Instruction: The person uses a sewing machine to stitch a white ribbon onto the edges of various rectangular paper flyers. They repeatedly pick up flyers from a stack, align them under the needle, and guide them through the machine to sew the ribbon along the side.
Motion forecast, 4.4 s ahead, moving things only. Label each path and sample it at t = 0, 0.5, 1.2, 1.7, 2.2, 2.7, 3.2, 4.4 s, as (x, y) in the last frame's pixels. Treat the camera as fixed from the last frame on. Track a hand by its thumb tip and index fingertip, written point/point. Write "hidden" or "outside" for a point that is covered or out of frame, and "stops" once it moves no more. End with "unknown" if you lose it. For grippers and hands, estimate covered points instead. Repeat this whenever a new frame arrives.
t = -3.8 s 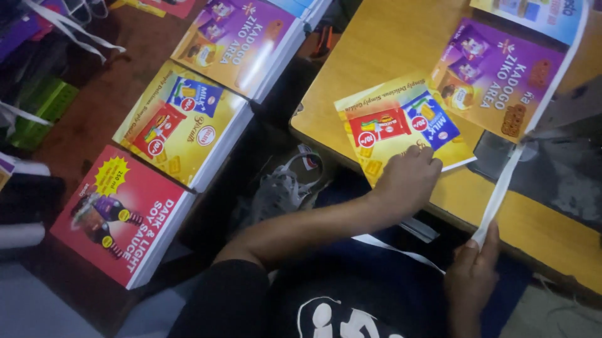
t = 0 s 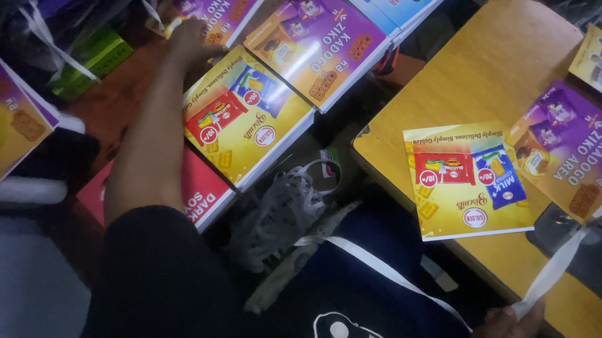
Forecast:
yellow biscuit flyer: (468, 180) (468, 180) (455, 171) (447, 172) (461, 199) (490, 225) (484, 228) (475, 220)
white ribbon: hidden (551, 273) (541, 273) (554, 281) (554, 282) (563, 287) (568, 292) (549, 290)
purple Kadogo flyer: (212, 16) (207, 9) (231, 18) hidden hidden hidden hidden hidden
left hand: (227, 50)/(206, 26) (209, 29)/(194, 16) (454, 249)/(496, 227) (418, 232)/(469, 211) (464, 279)/(502, 257) (492, 288)/(515, 285) (487, 292)/(509, 289) (535, 275)/(592, 268)

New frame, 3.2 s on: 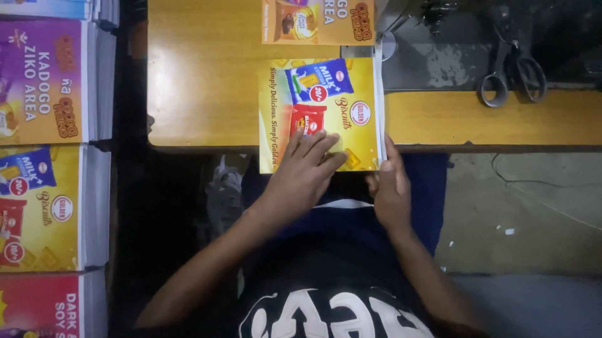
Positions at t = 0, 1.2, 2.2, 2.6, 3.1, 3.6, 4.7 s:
yellow biscuit flyer: (322, 115) (321, 110) (314, 108) (317, 107) (319, 98) (320, 79) (329, 29)
white ribbon: (381, 122) (380, 128) (377, 120) (378, 131) (377, 139) (378, 119) (382, 96)
left hand: (334, 173)/(345, 157) (367, 124)/(386, 86) (378, 129)/(375, 96) (379, 124)/(377, 96) (380, 116)/(379, 94) (380, 123)/(379, 96) (369, 90)/(383, 80)
right hand: (386, 162)/(386, 134) (376, 168)/(386, 138) (373, 165)/(379, 137) (376, 166)/(380, 138) (373, 192)/(382, 160) (377, 173)/(382, 139) (383, 109)/(384, 84)

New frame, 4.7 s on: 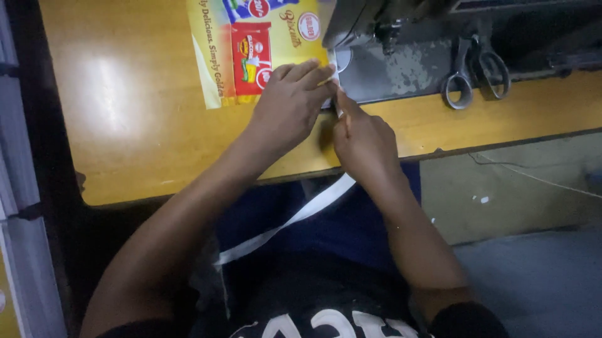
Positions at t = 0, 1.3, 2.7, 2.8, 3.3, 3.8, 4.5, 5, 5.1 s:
yellow biscuit flyer: (263, 36) (262, 61) (250, 41) stops
white ribbon: (339, 103) (341, 133) (344, 150) (343, 150) (343, 145) (341, 134) (338, 124) (331, 131) (326, 136)
left hand: (324, 98)/(338, 85) (349, 113)/(336, 93) (352, 141)/(344, 116) (349, 141)/(340, 121) (348, 154)/(342, 138) (348, 142)/(339, 122) (340, 125)/(338, 102) (95, 272)/(46, 243) (33, 332)/outside
right hand: (341, 119)/(340, 88) (348, 191)/(348, 154) (358, 211)/(348, 176) (357, 210)/(348, 174) (350, 204)/(348, 173) (348, 194)/(346, 160) (342, 179)/(342, 151) (343, 193)/(344, 163) (341, 198)/(339, 167)

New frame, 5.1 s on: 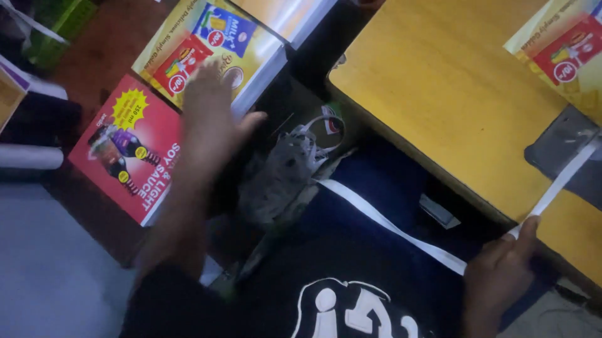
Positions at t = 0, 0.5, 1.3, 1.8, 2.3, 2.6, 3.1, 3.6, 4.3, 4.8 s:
red soy sauce flyer: (132, 148) (116, 150) (397, 62) (512, 153) (524, 161) (533, 153) (524, 148) (529, 147) (538, 129) (549, 120)
white ribbon: (557, 186) (541, 203) (554, 186) (558, 197) (562, 211) (554, 212) (551, 209) (549, 206) (561, 194) (560, 196)
left hand: (266, 115)/(236, 67) (195, 167)/(165, 125) (444, 80)/(451, 79) (471, 208)/(541, 171) (476, 228)/(521, 205) (484, 241)/(530, 200) (524, 202)/(538, 186) (548, 194)/(572, 183) (563, 194)/(588, 165) (546, 207)/(559, 193)
right hand: (510, 239)/(533, 217) (498, 244)/(527, 224) (502, 242)/(531, 219) (518, 243)/(542, 216) (543, 243)/(555, 217) (537, 241)/(542, 219) (523, 242)/(544, 220) (502, 239)/(538, 221) (517, 230)/(549, 212) (523, 236)/(542, 213)

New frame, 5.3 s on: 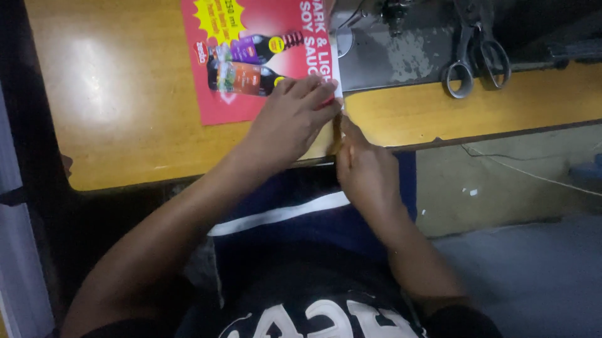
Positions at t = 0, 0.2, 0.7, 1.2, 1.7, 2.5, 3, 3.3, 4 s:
red soy sauce flyer: (263, 52) (259, 29) outside outside (258, 13) (245, 63) (241, 55) stops
white ribbon: (340, 101) (339, 93) (336, 87) (338, 76) (345, 108) (340, 118) (342, 132) (342, 129) (340, 107)
left hand: (328, 120)/(337, 110) (327, 104)/(333, 100) (322, 70)/(332, 61) (324, 55)/(330, 51) (324, 72)/(339, 62) (346, 98)/(336, 82) (339, 119)/(337, 107) (343, 133)/(338, 107) (344, 118)/(340, 90)
right hand: (342, 143)/(338, 122) (344, 131)/(339, 107) (339, 97)/(336, 71) (342, 79)/(333, 52) (348, 140)/(355, 105) (347, 172)/(343, 142) (348, 183)/(349, 157) (350, 184)/(345, 157) (347, 170)/(346, 134)

